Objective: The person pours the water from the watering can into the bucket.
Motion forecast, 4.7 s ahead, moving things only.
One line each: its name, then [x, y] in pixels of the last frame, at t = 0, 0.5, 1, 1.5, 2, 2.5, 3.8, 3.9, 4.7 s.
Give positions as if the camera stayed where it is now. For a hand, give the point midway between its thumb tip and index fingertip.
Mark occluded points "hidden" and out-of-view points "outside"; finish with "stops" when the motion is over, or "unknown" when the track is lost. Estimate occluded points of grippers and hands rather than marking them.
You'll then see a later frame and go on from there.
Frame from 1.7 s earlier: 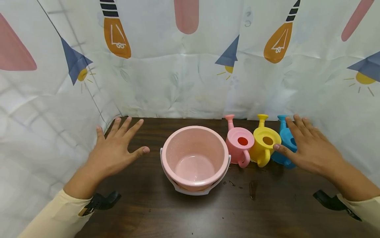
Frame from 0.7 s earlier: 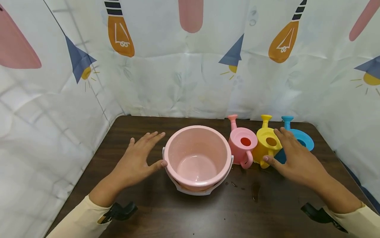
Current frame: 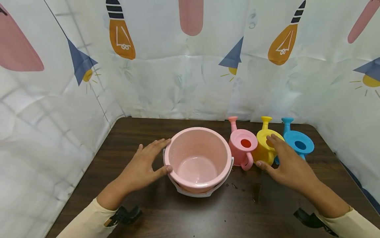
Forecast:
pink watering can: [242, 146] [242, 146] [242, 146] [242, 146] [242, 146] [242, 147] [245, 141] [246, 140] [253, 141]
right hand: [259, 151] [255, 155] [250, 160] [243, 162] [241, 164] [244, 166] [257, 156] [259, 156] [273, 153]

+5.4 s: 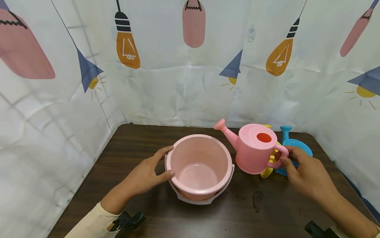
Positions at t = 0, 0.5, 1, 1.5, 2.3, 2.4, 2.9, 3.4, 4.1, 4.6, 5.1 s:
pink watering can: [255, 147] [255, 147] [254, 147] [251, 148] [249, 147] [248, 146] [246, 146] [243, 146] [241, 145] stops
right hand: [277, 155] [278, 153] [279, 148] [276, 146] [272, 142] [271, 142] [268, 140] [265, 137] [261, 133] [258, 133] [255, 132]

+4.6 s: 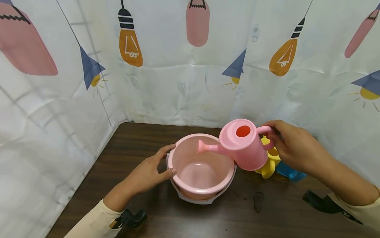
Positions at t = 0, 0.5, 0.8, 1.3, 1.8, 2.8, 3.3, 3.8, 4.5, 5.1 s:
right hand: [261, 134] [259, 132] [257, 132] [255, 133] [254, 132] stops

